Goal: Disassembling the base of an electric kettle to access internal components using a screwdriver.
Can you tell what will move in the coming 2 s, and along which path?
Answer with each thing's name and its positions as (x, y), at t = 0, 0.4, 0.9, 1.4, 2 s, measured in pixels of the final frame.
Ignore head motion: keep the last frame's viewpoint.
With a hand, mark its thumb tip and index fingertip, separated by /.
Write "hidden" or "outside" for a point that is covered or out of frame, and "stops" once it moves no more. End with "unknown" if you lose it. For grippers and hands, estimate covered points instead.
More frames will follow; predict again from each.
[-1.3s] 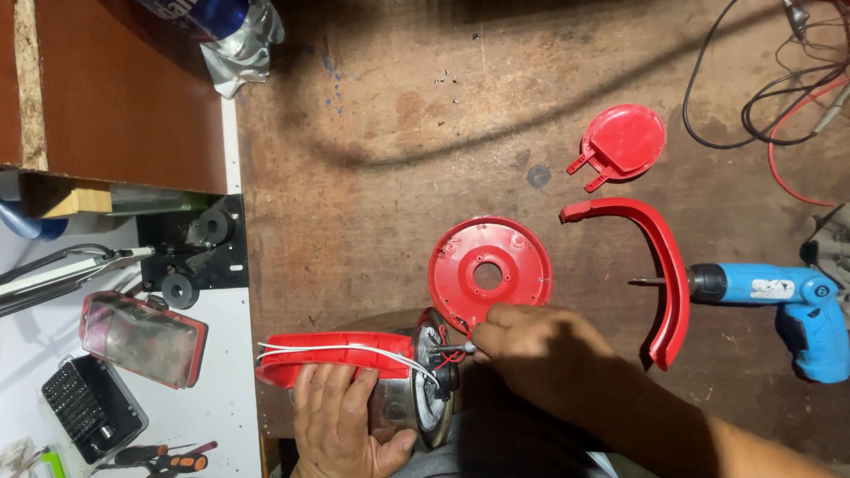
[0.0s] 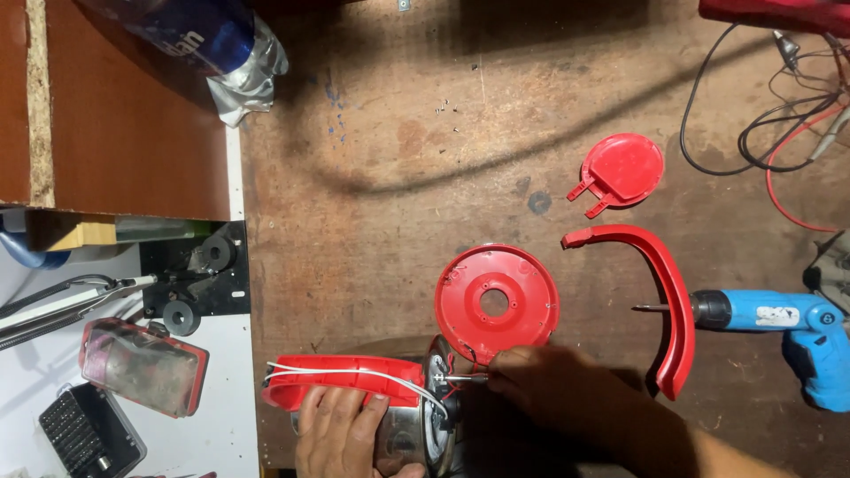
left hand: (421, 469)/(380, 395) (406, 460)/(378, 397) (384, 435)/(374, 399) (368, 413)/(375, 398) (400, 452)/(373, 400)
right hand: (490, 389)/(504, 388) (490, 373)/(492, 369) (485, 384)/(503, 390) (485, 395)/(501, 387) (488, 391)/(507, 398)

